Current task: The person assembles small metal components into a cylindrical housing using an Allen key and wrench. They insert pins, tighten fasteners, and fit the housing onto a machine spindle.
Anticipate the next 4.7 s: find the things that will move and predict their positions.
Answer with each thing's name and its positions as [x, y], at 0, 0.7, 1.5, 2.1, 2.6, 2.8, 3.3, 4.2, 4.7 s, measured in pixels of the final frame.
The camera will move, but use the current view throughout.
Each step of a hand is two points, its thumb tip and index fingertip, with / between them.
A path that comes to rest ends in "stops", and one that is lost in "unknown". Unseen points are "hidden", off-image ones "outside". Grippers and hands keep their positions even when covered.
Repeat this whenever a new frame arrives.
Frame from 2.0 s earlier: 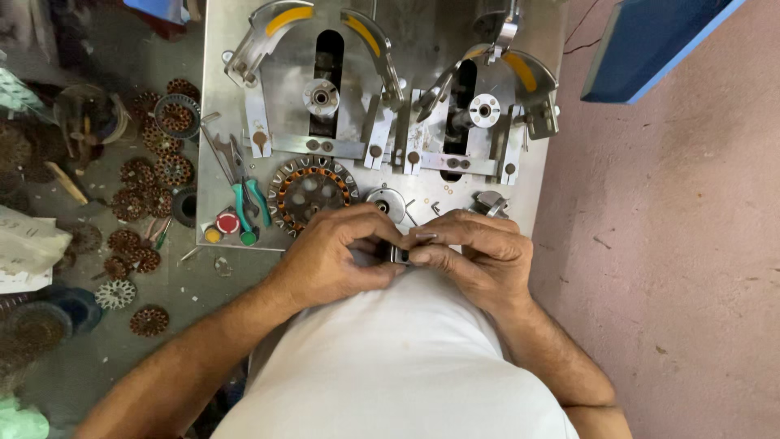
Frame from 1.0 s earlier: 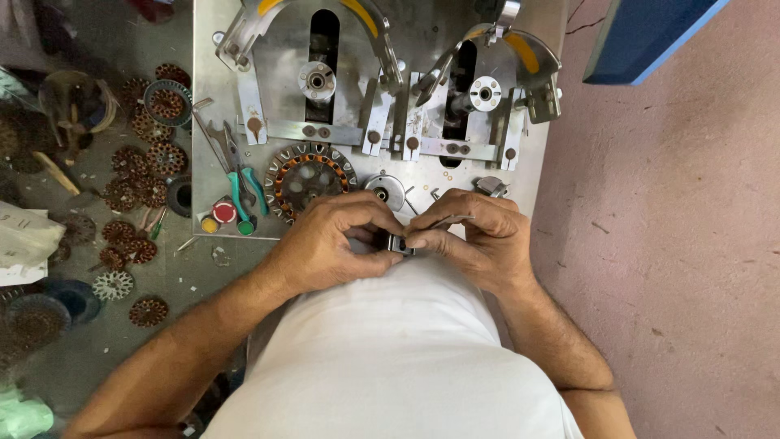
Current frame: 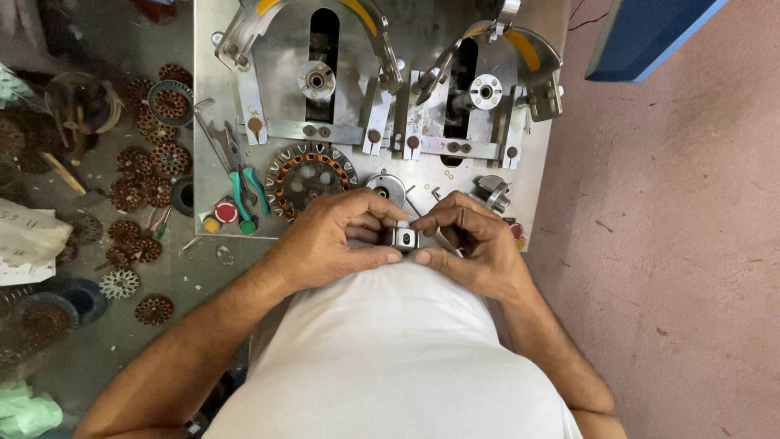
small steel block: [403, 238] [399, 234] [401, 237] [402, 243] [400, 240] [399, 243] [397, 242] [409, 240] [428, 231]
small Allen key: [458, 224] [435, 205] [419, 232] [418, 235] [419, 233] [419, 235] [433, 232] [458, 225] [455, 232]
left hand: [397, 260]/[404, 219] [400, 251]/[404, 225] [401, 253]/[402, 225] [401, 260]/[401, 233] [405, 259]/[403, 232] [404, 262]/[400, 236] [402, 258]/[399, 234] [407, 262]/[409, 229] [409, 251]/[410, 226]
right hand: [416, 260]/[421, 228] [442, 225]/[438, 203] [435, 234]/[423, 228] [422, 238]/[411, 230] [426, 238]/[421, 226] [426, 240]/[419, 230] [431, 241]/[415, 232] [467, 232]/[473, 228] [439, 248]/[439, 231]

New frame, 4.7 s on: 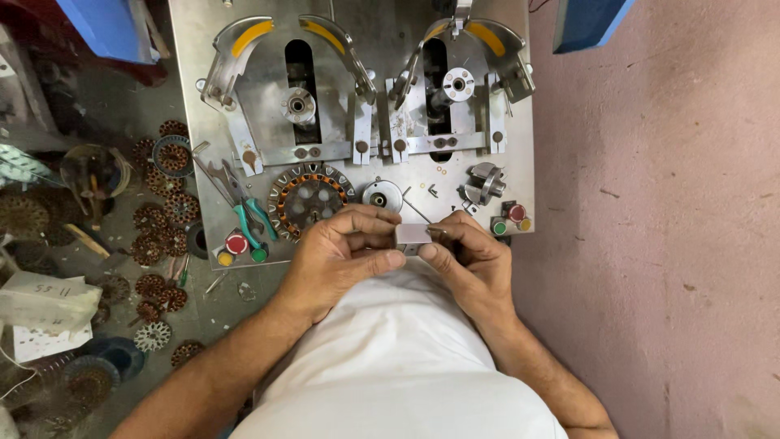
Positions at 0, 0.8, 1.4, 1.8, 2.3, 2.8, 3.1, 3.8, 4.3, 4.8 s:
small steel block: [412, 237] [393, 252] [403, 250] [410, 245] [410, 246] [413, 240] [406, 245] [404, 242] [398, 234] [397, 229]
slotted steel bracket: hidden hidden [465, 217] [464, 218] [469, 228] [469, 234] [426, 249] [412, 242] [403, 234] [402, 231]
small Allen key: [439, 233] [455, 218] hidden hidden hidden [527, 247] [510, 253] [465, 266] [538, 220] [517, 228]
left hand: [395, 259]/[393, 234] [394, 270]/[388, 242] [403, 268]/[409, 236] [411, 265]/[414, 226] [413, 264]/[409, 232] [413, 260]/[410, 228] [406, 261]/[407, 230] [407, 261]/[408, 221] [399, 250]/[396, 223] [399, 247]/[397, 220]
right hand: [425, 251]/[423, 234] [471, 227]/[463, 217] [460, 226]/[477, 217] [456, 226]/[473, 221] [461, 233]/[478, 232] [461, 249]/[473, 215] [415, 275]/[441, 242] [415, 257]/[421, 229] [488, 206]/[492, 193] [444, 222]/[450, 212]

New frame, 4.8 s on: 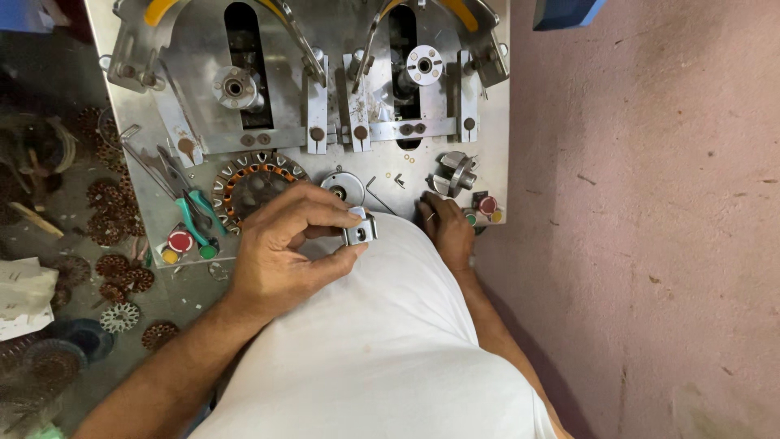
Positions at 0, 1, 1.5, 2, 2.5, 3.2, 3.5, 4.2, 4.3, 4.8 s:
small steel block: [357, 229] [370, 231] [374, 234] [369, 233] [363, 237] [358, 237] [361, 238] [362, 230] [364, 226] [367, 225]
slotted steel bracket: [362, 232] [378, 229] [380, 233] [374, 234] [371, 236] [367, 238] [368, 239] [365, 231] stops
small Allen key: [491, 225] [443, 245] [437, 227] [428, 201] [415, 230] [408, 234] [410, 234] [404, 211] [425, 183] [396, 212]
small black screw: [408, 212] [381, 230] [379, 234] [371, 235] [367, 241] [367, 241] [366, 241] [362, 232] stops
left hand: [359, 248]/[356, 220] [367, 246]/[371, 220] [370, 248]/[372, 226] [366, 249]/[369, 222] [365, 252]/[369, 223] [366, 256]/[366, 229] [366, 257]/[366, 230] [360, 250]/[365, 221] [358, 249]/[364, 210] [356, 250]/[364, 200]
right hand: [420, 207]/[427, 197] [387, 244]/[389, 229] [387, 245]/[393, 223] [433, 224]/[434, 207] [420, 227]/[420, 214] [386, 243]/[397, 234] [388, 239]/[396, 229] [414, 204]/[413, 196] [422, 197]/[413, 186] [379, 235]/[379, 211]

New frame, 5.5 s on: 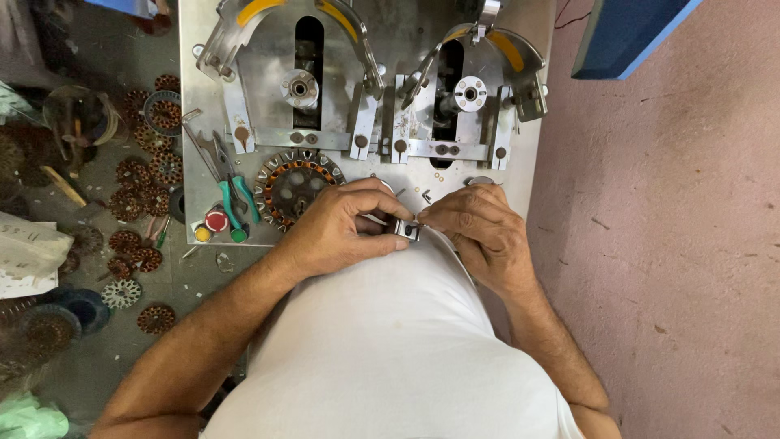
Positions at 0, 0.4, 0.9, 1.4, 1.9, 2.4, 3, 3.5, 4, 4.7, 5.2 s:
small steel block: [406, 229] [406, 229] [409, 231] [404, 237] [403, 232] [403, 236] [400, 233] [400, 234] [394, 247] stops
slotted steel bracket: [411, 232] [410, 233] [412, 236] [409, 241] [406, 237] [408, 238] [405, 235] [402, 241] [398, 257] stops
left hand: [404, 247]/[409, 219] [404, 248]/[410, 220] [404, 251]/[407, 206] [402, 253]/[407, 225] [404, 252]/[404, 201] [406, 255]/[407, 226] [405, 252]/[400, 222] [403, 261]/[406, 226] [391, 272]/[396, 217] [386, 270]/[389, 226] [395, 281]/[381, 215]
right hand: [439, 220]/[428, 220] [430, 225]/[418, 221] [428, 223]/[414, 222] [424, 234]/[413, 226] [427, 235]/[419, 225] [429, 232]/[432, 233] [437, 237]/[425, 232] [447, 222]/[455, 219] [427, 217]/[430, 212] [419, 219]/[422, 202] [418, 255]/[387, 200]

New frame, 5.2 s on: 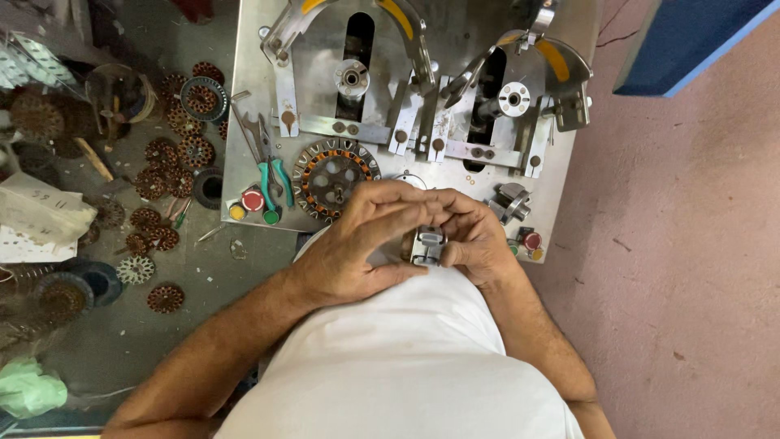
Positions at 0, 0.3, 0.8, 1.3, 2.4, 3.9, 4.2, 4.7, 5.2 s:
small steel block: [425, 246] [432, 198] [420, 180] [411, 150] [430, 54] [411, 58] [410, 60] [426, 89] [440, 113]
slotted steel bracket: [425, 257] [427, 205] [418, 185] [410, 149] [432, 61] [412, 65] [411, 67] [433, 84] [444, 108]
round stator with orange ring and shaft: [336, 179] [336, 179] [320, 183] [304, 183] [342, 136] [332, 134] [332, 133] [327, 147] [332, 165]
left hand: [423, 282]/[426, 216] [328, 199]/[319, 167] [327, 196]/[319, 183] [286, 174]/[284, 167] [284, 82]/[307, 81] [275, 85]/[296, 82] [277, 85]/[298, 86] [290, 119]/[291, 109] [313, 150]/[307, 132]
right hand: [449, 259]/[420, 201] [437, 209]/[432, 174] [420, 198]/[424, 161] [421, 173]/[421, 125] [440, 86]/[454, 16] [425, 90]/[429, 26] [421, 92]/[426, 27] [441, 123]/[451, 52] [450, 150]/[470, 85]

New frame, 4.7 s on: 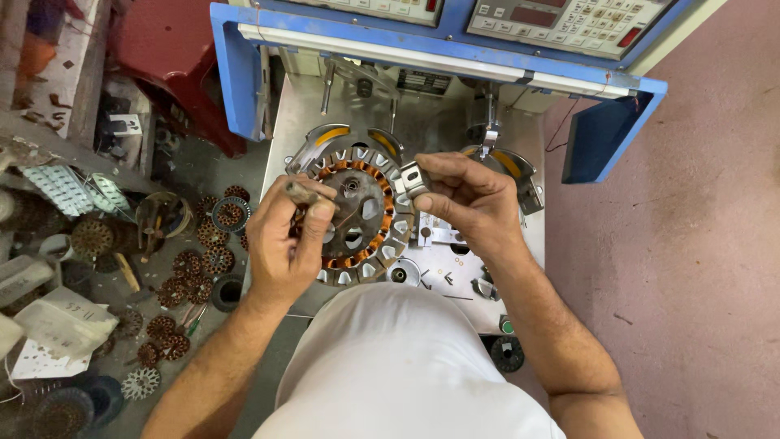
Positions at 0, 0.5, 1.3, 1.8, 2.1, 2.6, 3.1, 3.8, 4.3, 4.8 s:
small steel block: [409, 182] [421, 196] [499, 266] [534, 288] [598, 313] [469, 313] [415, 300] [417, 276] [439, 264] [441, 261]
slotted steel bracket: [413, 178] [423, 193] [492, 271] [526, 291] [590, 313] [474, 313] [415, 304] [417, 278] [440, 266] [442, 261]
round stator with orange ring and shaft: [350, 216] [353, 226] [330, 258] [342, 250] [342, 254] [355, 249] stops
cylindrical steel housing: [485, 287] [485, 287] [485, 287] [485, 287] [485, 287] [485, 287] [485, 287] [494, 284] [507, 280] [471, 271]
left hand: [326, 202]/[326, 198] [341, 220]/[335, 211] [331, 262]/[325, 252] [339, 264]/[340, 250] [334, 270]/[340, 256] [411, 308]/[418, 288] [409, 322]/[416, 288] [416, 296]/[422, 265] [437, 275]/[444, 248] [439, 276]/[445, 248]
right hand: [422, 201]/[422, 159] [431, 220]/[438, 178] [511, 275]/[509, 245] [542, 298]/[543, 269] [601, 323]/[610, 299] [461, 326]/[487, 289] [439, 331]/[455, 298] [508, 286]/[504, 293] [524, 292]/[521, 292] [493, 284]/[491, 282]

